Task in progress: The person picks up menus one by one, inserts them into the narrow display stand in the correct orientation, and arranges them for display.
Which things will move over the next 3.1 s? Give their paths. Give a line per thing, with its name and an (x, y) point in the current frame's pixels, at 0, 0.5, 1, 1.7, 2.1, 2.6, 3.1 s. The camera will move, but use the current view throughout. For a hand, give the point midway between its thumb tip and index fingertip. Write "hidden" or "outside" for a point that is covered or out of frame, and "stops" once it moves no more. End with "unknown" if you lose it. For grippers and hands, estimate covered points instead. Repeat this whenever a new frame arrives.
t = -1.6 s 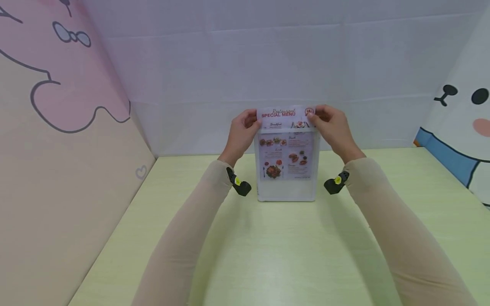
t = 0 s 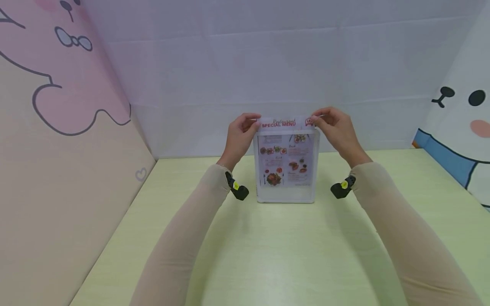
printed special menu sheet: (287, 153) (287, 157) (287, 160) (286, 163) (286, 165) stops
left hand: (259, 120) (260, 123) (260, 128) (260, 131) (260, 132) (260, 132) (256, 133)
right hand: (311, 117) (311, 121) (311, 125) (310, 128) (311, 129) stops

